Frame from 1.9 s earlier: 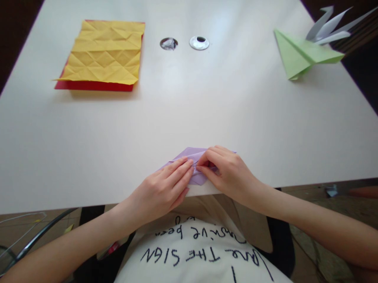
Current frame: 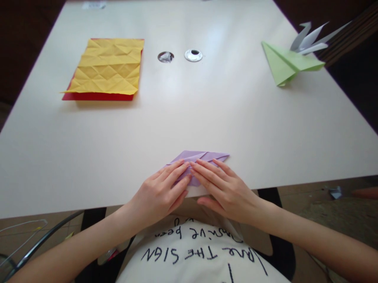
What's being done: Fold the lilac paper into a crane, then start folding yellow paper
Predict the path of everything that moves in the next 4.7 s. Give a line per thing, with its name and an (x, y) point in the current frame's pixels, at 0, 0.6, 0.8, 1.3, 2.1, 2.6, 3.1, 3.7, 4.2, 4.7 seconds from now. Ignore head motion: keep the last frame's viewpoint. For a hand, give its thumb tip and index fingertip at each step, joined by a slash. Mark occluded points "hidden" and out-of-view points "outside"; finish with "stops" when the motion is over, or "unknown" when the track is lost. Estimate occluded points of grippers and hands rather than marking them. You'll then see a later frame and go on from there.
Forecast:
lilac folded origami paper: (194, 164) (192, 167) (192, 168) (193, 181) (198, 142) (196, 154) (195, 157) (194, 159) stops
left hand: (184, 189)/(192, 176) (167, 192)/(175, 183) (165, 191)/(171, 181) (184, 197)/(190, 179) (189, 173)/(194, 152) (189, 170)/(192, 161) (190, 167)/(188, 169) (187, 168)/(193, 166) (186, 169)/(195, 165) (191, 181)/(195, 166)
right hand: (201, 197)/(193, 171) (196, 197)/(190, 171) (193, 199)/(190, 171) (210, 196)/(199, 188) (208, 161)/(201, 149) (206, 172)/(198, 166) (204, 167)/(207, 171) (202, 162)/(207, 166) (201, 162)/(206, 167) (200, 163)/(207, 163)

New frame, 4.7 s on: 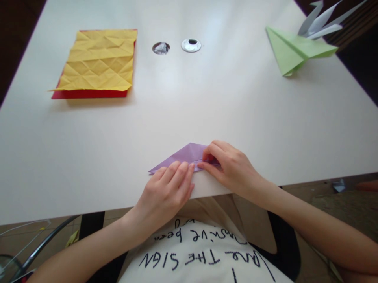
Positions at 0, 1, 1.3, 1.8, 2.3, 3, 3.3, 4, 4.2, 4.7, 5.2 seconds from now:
lilac folded origami paper: (191, 158) (196, 175) (195, 175) (189, 174) (193, 177) (189, 172) (189, 172) (190, 176) (190, 175) stops
left hand: (191, 182)/(195, 166) (186, 175)/(191, 162) (185, 173)/(189, 162) (182, 171)/(190, 162) (185, 186)/(194, 176) (184, 181)/(186, 186) (184, 177)/(186, 177) (187, 188)/(191, 190) (187, 185)/(188, 189) (185, 182)/(192, 176) (185, 181)/(194, 171)
right hand: (200, 162)/(207, 162) (213, 191)/(199, 175) (210, 190)/(196, 174) (206, 204)/(193, 189) (205, 190)/(196, 183) (199, 175)/(201, 180) (198, 173)/(200, 177) (201, 184)/(200, 188) (200, 183)/(201, 186) (199, 175)/(201, 180) (199, 174)/(203, 180)

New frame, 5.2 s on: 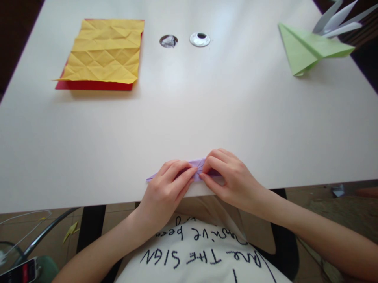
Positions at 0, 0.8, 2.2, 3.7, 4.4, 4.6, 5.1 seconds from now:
left hand: (189, 179)/(199, 169) (189, 176)/(196, 172) (197, 196)/(197, 173) (192, 171)/(193, 160) (193, 173)/(196, 165) (193, 173)/(196, 161) (193, 175)/(194, 175)
right hand: (204, 172)/(208, 178) (203, 171)/(209, 177) (215, 199)/(206, 179) (207, 178)/(200, 176) (199, 165)/(200, 165) (201, 165)/(198, 160) (203, 172)/(200, 175)

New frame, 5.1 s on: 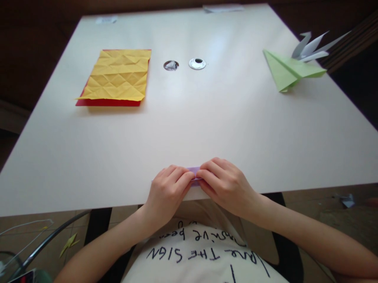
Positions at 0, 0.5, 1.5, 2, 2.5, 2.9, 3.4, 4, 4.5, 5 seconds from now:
lilac folded origami paper: (194, 175) (193, 182) (194, 165) (193, 163) (194, 166) (189, 167) stops
left hand: (192, 179)/(193, 180) (185, 197)/(194, 190) (190, 200)/(189, 170) (196, 195)/(194, 166) (189, 183)/(190, 166) (196, 183)/(208, 176) (197, 182)/(208, 175) (194, 183)/(205, 177) (194, 191)/(203, 179) (193, 193)/(204, 179)
right hand: (202, 177)/(199, 180) (210, 203)/(198, 194) (205, 203)/(212, 170) (192, 211)/(195, 167) (230, 183)/(223, 166) (228, 180)/(221, 175) (229, 180)/(226, 180) (235, 183)/(230, 182) (210, 204)/(205, 185) (217, 202)/(214, 182)

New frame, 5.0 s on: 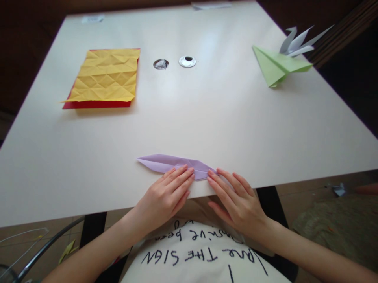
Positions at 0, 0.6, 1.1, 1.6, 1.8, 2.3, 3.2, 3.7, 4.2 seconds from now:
lilac folded origami paper: (180, 167) (179, 167) (178, 167) (182, 178) (181, 179) (183, 167) (182, 167) (180, 169) (179, 170)
left hand: (187, 192)/(197, 178) (182, 194)/(190, 174) (162, 192)/(156, 162) (179, 169)/(188, 155) (178, 171)/(188, 165) (170, 178)/(181, 164) (176, 173)/(183, 165) (174, 177)/(182, 174) (174, 172)/(178, 171)
right hand: (211, 199)/(207, 180) (222, 198)/(217, 182) (223, 196)/(217, 182) (217, 185)/(201, 179) (204, 175)/(191, 168) (198, 173)/(190, 167) (192, 165)/(185, 167) (190, 174)/(187, 172) (184, 169)/(183, 169)

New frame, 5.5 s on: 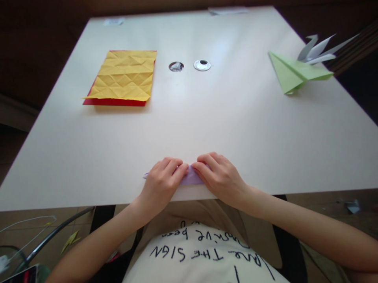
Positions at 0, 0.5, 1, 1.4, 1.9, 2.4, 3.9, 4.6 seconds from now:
lilac folded origami paper: (190, 175) (190, 179) (198, 153) (204, 137) (197, 134) (198, 139) (194, 154) (195, 154)
left hand: (185, 172)/(188, 169) (186, 177)/(182, 172) (193, 145)/(187, 151) (191, 127)/(178, 104) (197, 132)/(192, 134) (198, 135)/(193, 136) (192, 142)/(183, 147) (194, 161)/(194, 136)
right hand: (200, 169)/(195, 169) (195, 183)/(192, 172) (194, 147)/(204, 156) (198, 135)/(202, 137) (199, 131)/(195, 136) (199, 134)/(200, 139) (195, 144)/(199, 125) (199, 156)/(194, 134)

